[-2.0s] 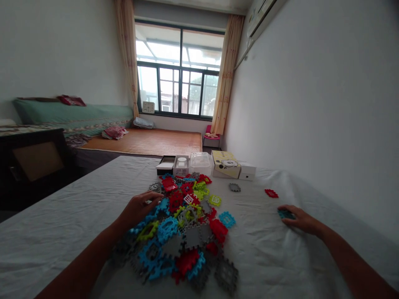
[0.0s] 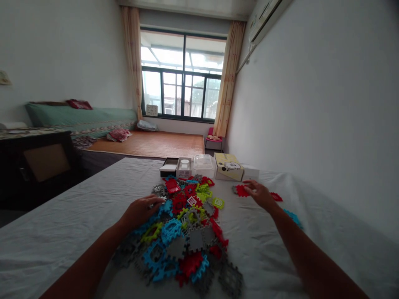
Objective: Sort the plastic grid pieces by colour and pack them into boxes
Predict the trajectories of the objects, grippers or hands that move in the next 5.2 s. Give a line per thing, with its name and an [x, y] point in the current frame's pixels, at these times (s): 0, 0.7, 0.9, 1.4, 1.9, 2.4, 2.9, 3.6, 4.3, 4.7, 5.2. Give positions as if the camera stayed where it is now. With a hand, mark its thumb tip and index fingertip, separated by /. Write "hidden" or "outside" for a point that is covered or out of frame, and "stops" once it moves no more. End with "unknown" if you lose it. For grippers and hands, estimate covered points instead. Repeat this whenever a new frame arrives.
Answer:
red plastic grid piece: [242, 191] [269, 195] [264, 193] [267, 194] [267, 194] hidden hidden hidden hidden hidden hidden
red plastic grid piece: [214, 213] [214, 213] [214, 213] [220, 215] [227, 217] [267, 193] [267, 193] [266, 193] hidden hidden hidden
red plastic grid piece: hidden hidden hidden hidden hidden [206, 222] [206, 222] [221, 204] [266, 194] stops
red plastic grid piece: [217, 231] [217, 231] [217, 231] [217, 231] [217, 231] [217, 231] [217, 231] [217, 231] [217, 231] [217, 233] [246, 191]
grey plastic grid piece: [209, 208] [209, 208] [209, 208] [210, 207] [221, 212] stops
small white window piece: hidden hidden hidden hidden [223, 224] [227, 236] stops
left hand: [162, 204]/[166, 203] [162, 205]/[165, 203] [161, 203]/[164, 201] [153, 198]/[153, 194] [158, 201]/[161, 198] stops
right hand: [248, 189]/[245, 185] [273, 199]/[272, 194] [261, 195]/[259, 189] [217, 218]/[213, 207] [230, 215]/[229, 212] [271, 191]/[270, 189] [255, 197]/[251, 192] [229, 203]/[227, 204] [243, 204]/[239, 198] [224, 247]/[213, 227] [251, 191]/[251, 191]

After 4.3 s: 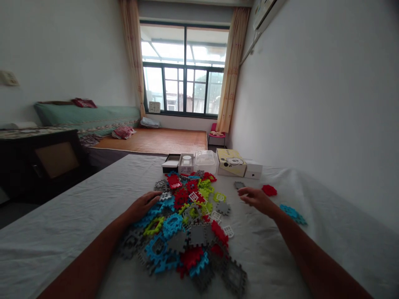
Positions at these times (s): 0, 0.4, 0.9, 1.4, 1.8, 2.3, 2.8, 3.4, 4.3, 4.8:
red plastic grid piece: [219, 232] [217, 228] [248, 186] [260, 188] [270, 190] stops
grey plastic grid piece: [223, 208] [223, 208] [223, 208] [223, 208] [223, 208] [234, 193] [236, 184] stops
lime green plastic grid piece: [220, 197] [220, 197] [220, 197] [220, 197] [220, 197] [220, 197] [220, 197] [218, 192] [215, 212] [214, 212]
right hand: [244, 200]/[240, 194] [224, 242]/[213, 222] [253, 187]/[253, 187] unknown

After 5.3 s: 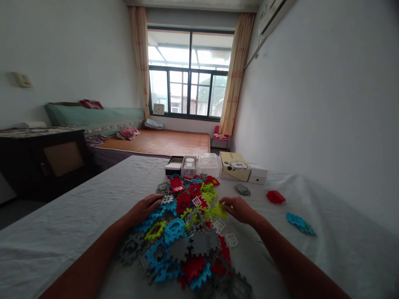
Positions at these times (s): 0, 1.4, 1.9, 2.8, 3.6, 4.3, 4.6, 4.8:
blue plastic grid piece: [299, 223] [296, 216] [313, 216] stops
lime green plastic grid piece: [219, 211] [297, 246] [299, 250] [308, 241] [308, 241] [308, 241] [308, 241] hidden
lime green plastic grid piece: hidden hidden hidden [208, 200] [220, 202] [234, 208] [303, 227] [307, 235]
right hand: [223, 207]/[218, 206] [298, 224]/[290, 214] [301, 254]/[287, 235] [215, 208]/[213, 196] [227, 204]/[227, 202] [236, 213]/[233, 200] [298, 229]/[295, 220] [302, 234]/[299, 225]

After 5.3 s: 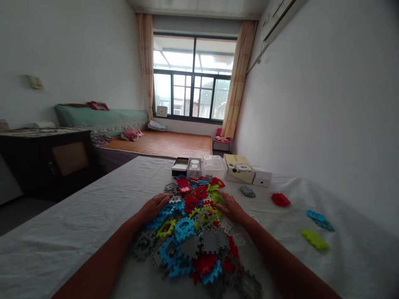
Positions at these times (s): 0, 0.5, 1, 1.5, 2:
lime green plastic grid piece: [217, 199] [224, 202] [229, 204] stops
right hand: [220, 206]/[215, 193] [232, 205]/[228, 199] [228, 210]/[225, 206] [229, 195]/[227, 196] [236, 198]/[236, 197]

